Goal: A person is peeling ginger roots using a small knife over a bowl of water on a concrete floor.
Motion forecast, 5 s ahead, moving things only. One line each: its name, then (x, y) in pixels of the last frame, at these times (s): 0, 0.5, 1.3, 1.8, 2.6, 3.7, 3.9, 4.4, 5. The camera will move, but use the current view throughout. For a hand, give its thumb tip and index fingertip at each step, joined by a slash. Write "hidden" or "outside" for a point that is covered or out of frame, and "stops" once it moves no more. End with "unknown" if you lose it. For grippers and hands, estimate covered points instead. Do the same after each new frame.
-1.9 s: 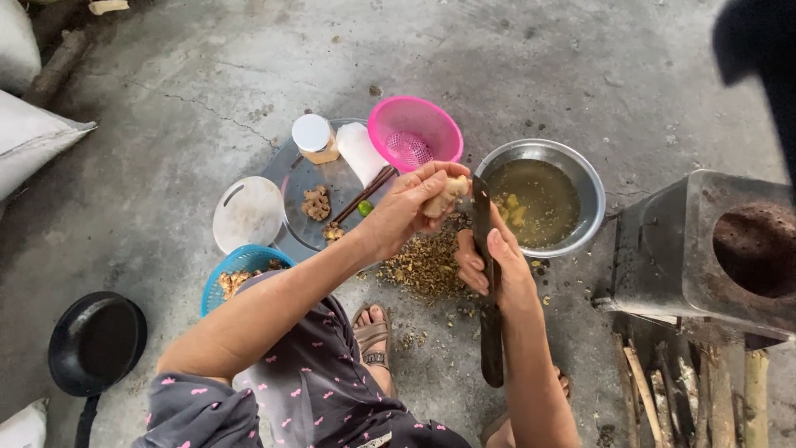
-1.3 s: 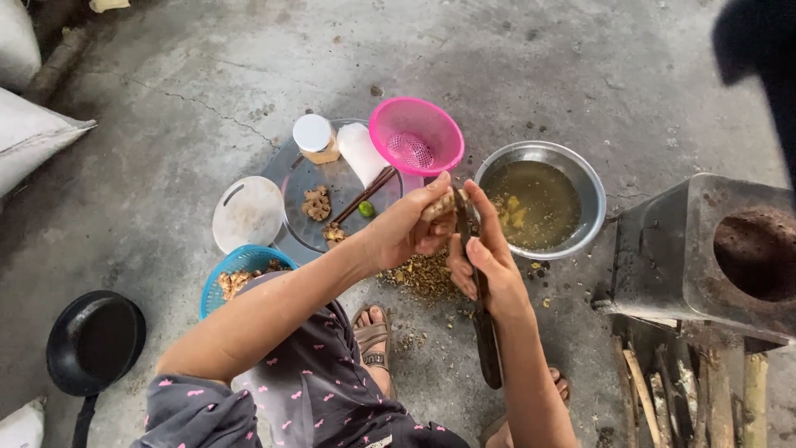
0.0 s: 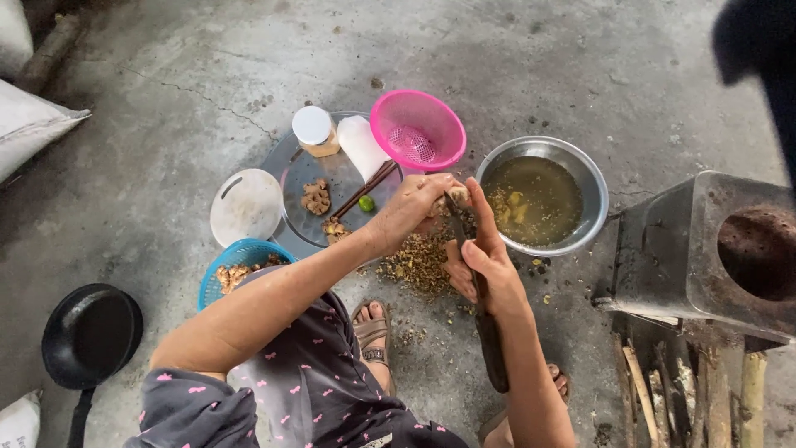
dark-bladed knife: (481, 292) (499, 287) (498, 292) (497, 290) (499, 283) (470, 296) (480, 293) (487, 292) (494, 291)
piece of ginger root: (451, 199) (456, 193) (462, 189) (463, 189) (454, 182) (455, 206) stops
left hand: (454, 169)/(447, 198) (455, 175)/(466, 178) (451, 185)/(461, 168) (476, 204)/(488, 176) (448, 159)/(467, 154) (461, 176)/(468, 188) (461, 178)/(466, 188) (458, 177)/(465, 187) (449, 172)/(461, 187)
right hand: (469, 242)/(472, 180) (510, 229)/(487, 182) (513, 231)/(487, 177) (514, 226)/(486, 178) (510, 221)/(477, 185) (465, 246)/(481, 177) (476, 243)/(477, 175) (483, 234)/(471, 174) (499, 229)/(475, 181)

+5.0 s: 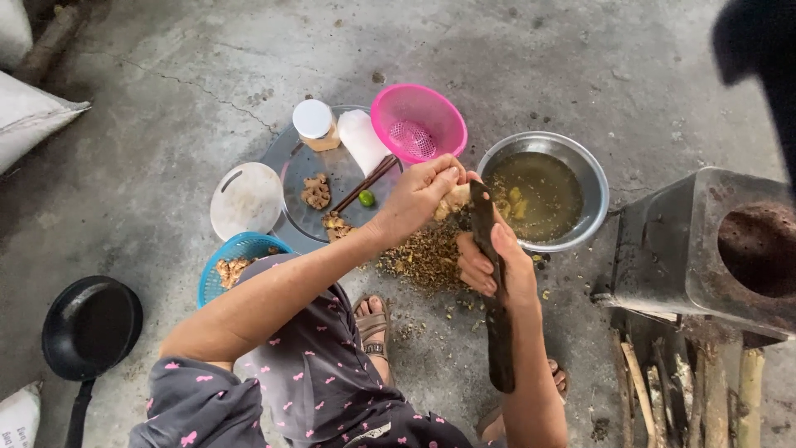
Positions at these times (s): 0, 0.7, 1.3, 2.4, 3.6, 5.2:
dark-bladed knife: (495, 286) (478, 288) (479, 290) (469, 287) (496, 281) (575, 241)
left hand: (451, 166)/(464, 181) (461, 181)/(474, 180) (457, 182)/(446, 203) (444, 173)/(452, 184) (445, 178)/(454, 194) outside/(566, 32)
right hand: (502, 224)/(478, 175) (479, 233)/(474, 177) (471, 236)/(474, 179) (463, 233)/(459, 178) (507, 217)/(472, 188) (632, 168)/(609, 136)

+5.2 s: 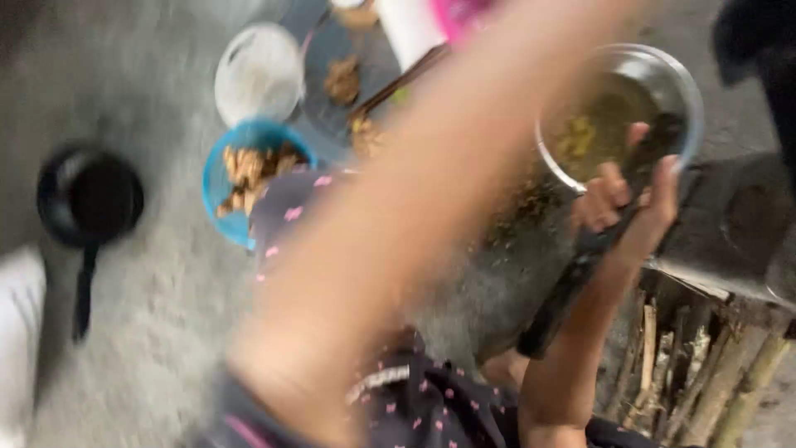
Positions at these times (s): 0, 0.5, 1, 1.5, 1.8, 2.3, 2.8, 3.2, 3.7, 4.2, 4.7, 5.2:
dark-bladed knife: (599, 243) (508, 310) (503, 291) (497, 299) (492, 299) (505, 289) (485, 297) (504, 286) (487, 300) (483, 296) (504, 294) (496, 296)
piece of ginger root: hidden (482, 205) (457, 202) (461, 203) (461, 197) (459, 195) (458, 193) (457, 197) (460, 194) (456, 195) stops
left hand: outside/(597, 4) (490, 174)/(492, 203) (465, 193)/(464, 198) (457, 165)/(461, 214) (454, 151)/(457, 209) (443, 141)/(478, 200) (439, 136)/(472, 200) (439, 139)/(471, 206) (453, 145)/(473, 204) (447, 144)/(461, 210) (447, 153)/(466, 212) (452, 151)/(465, 213)
right hand: (670, 162)/(644, 125) (528, 258)/(522, 184) (498, 240)/(489, 189) (486, 238)/(481, 188) (476, 240)/(482, 181) (521, 224)/(497, 179) (475, 248)/(487, 180) (509, 227)/(491, 186) (465, 250)/(489, 180) (471, 240)/(480, 178) (497, 228)/(480, 182) (491, 233)/(475, 180)

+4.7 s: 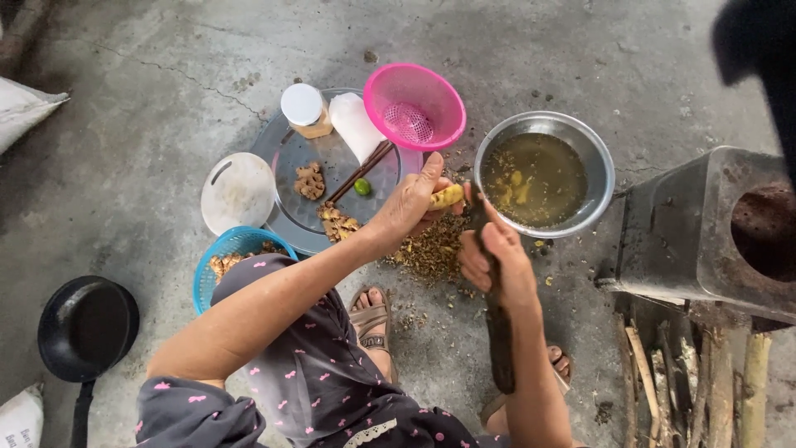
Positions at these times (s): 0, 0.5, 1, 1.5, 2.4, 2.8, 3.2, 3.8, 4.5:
dark-bladed knife: (494, 289) (486, 291) (500, 287) (475, 303) (499, 289) (484, 300) (493, 294) (479, 297) (499, 293)
piece of ginger root: (445, 197) (446, 199) (442, 191) (442, 202) (454, 217) (452, 205) (443, 192) (455, 196) (459, 198)
left hand: (438, 153)/(457, 211) (443, 151)/(455, 212) (451, 162)/(464, 180) (455, 169)/(452, 190) (459, 187)/(457, 205) (458, 176)/(460, 188) (443, 155)/(444, 189) (444, 162)/(454, 209) (449, 175)/(473, 203)
right hand: (486, 225)/(470, 181) (481, 229)/(464, 180) (506, 224)/(474, 186) (462, 260)/(463, 190) (504, 230)/(486, 191) (483, 239)/(466, 195) (499, 230)/(469, 192) (477, 237)/(483, 182) (500, 225)/(483, 189)

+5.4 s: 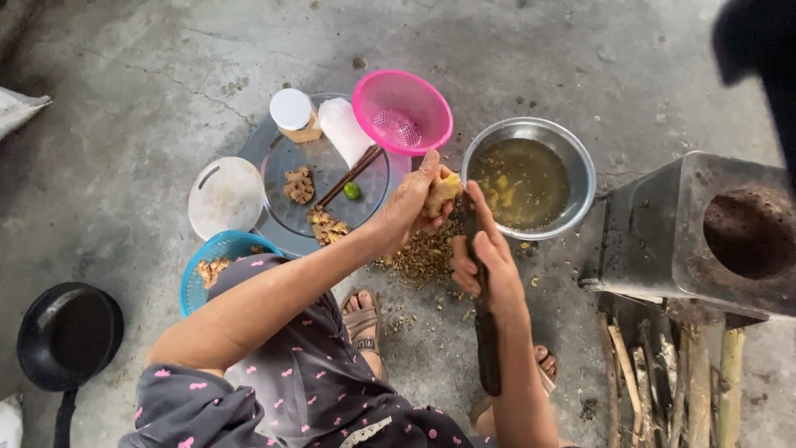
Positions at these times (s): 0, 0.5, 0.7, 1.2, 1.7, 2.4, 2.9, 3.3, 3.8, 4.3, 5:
dark-bladed knife: (483, 295) (471, 300) (479, 297) (479, 293) (494, 283) (484, 287) stops
left hand: (429, 151)/(456, 191) (452, 165)/(466, 195) (449, 162)/(468, 195) (438, 153)/(461, 185) (444, 163)/(456, 185) (433, 149)/(451, 172) (447, 158)/(454, 179) (446, 161)/(449, 179) (444, 165)/(448, 179) (438, 171)/(440, 167) (453, 176)/(449, 194)
right hand: (485, 231)/(475, 185) (461, 235)/(474, 184) (470, 231)/(473, 182) (466, 229)/(464, 181) (498, 215)/(481, 177) (483, 223)/(466, 185) (485, 226)/(462, 179) (487, 225)/(461, 185) (484, 227)/(458, 184) (471, 230)/(465, 179) (473, 223)/(460, 182)

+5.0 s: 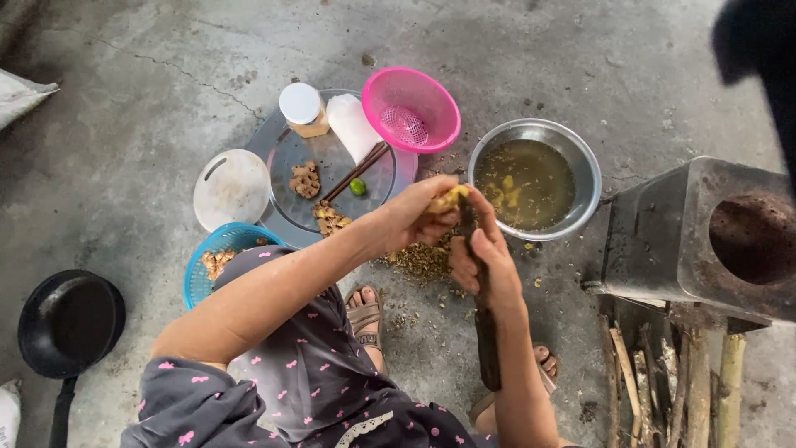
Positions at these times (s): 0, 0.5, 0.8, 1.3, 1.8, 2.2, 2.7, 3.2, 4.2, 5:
dark-bladed knife: (483, 294) (481, 294) (477, 296) (490, 297) (494, 294) (485, 294) (494, 296) (504, 296) (508, 298) (485, 303)
piece of ginger root: (448, 199) (458, 194) (457, 194) (451, 194) (458, 199) (461, 192) (469, 191) (468, 199) (460, 192) (455, 196)
left hand: (460, 181)/(455, 198) (452, 168)/(450, 208) (453, 159)/(461, 207) (451, 164)/(462, 174) (458, 174)/(468, 180) (464, 182)/(469, 178) (471, 191)/(475, 182) (471, 203)/(472, 189) (459, 180)/(465, 177) (448, 167)/(458, 184)
right hand: (479, 227)/(467, 186) (481, 228)/(477, 184) (472, 234)/(477, 185) (486, 233)/(480, 182) (505, 226)/(483, 190) (489, 232)/(479, 184) (498, 234)/(487, 188) (512, 234)/(493, 189) (528, 231)/(514, 183) (487, 240)/(470, 194)

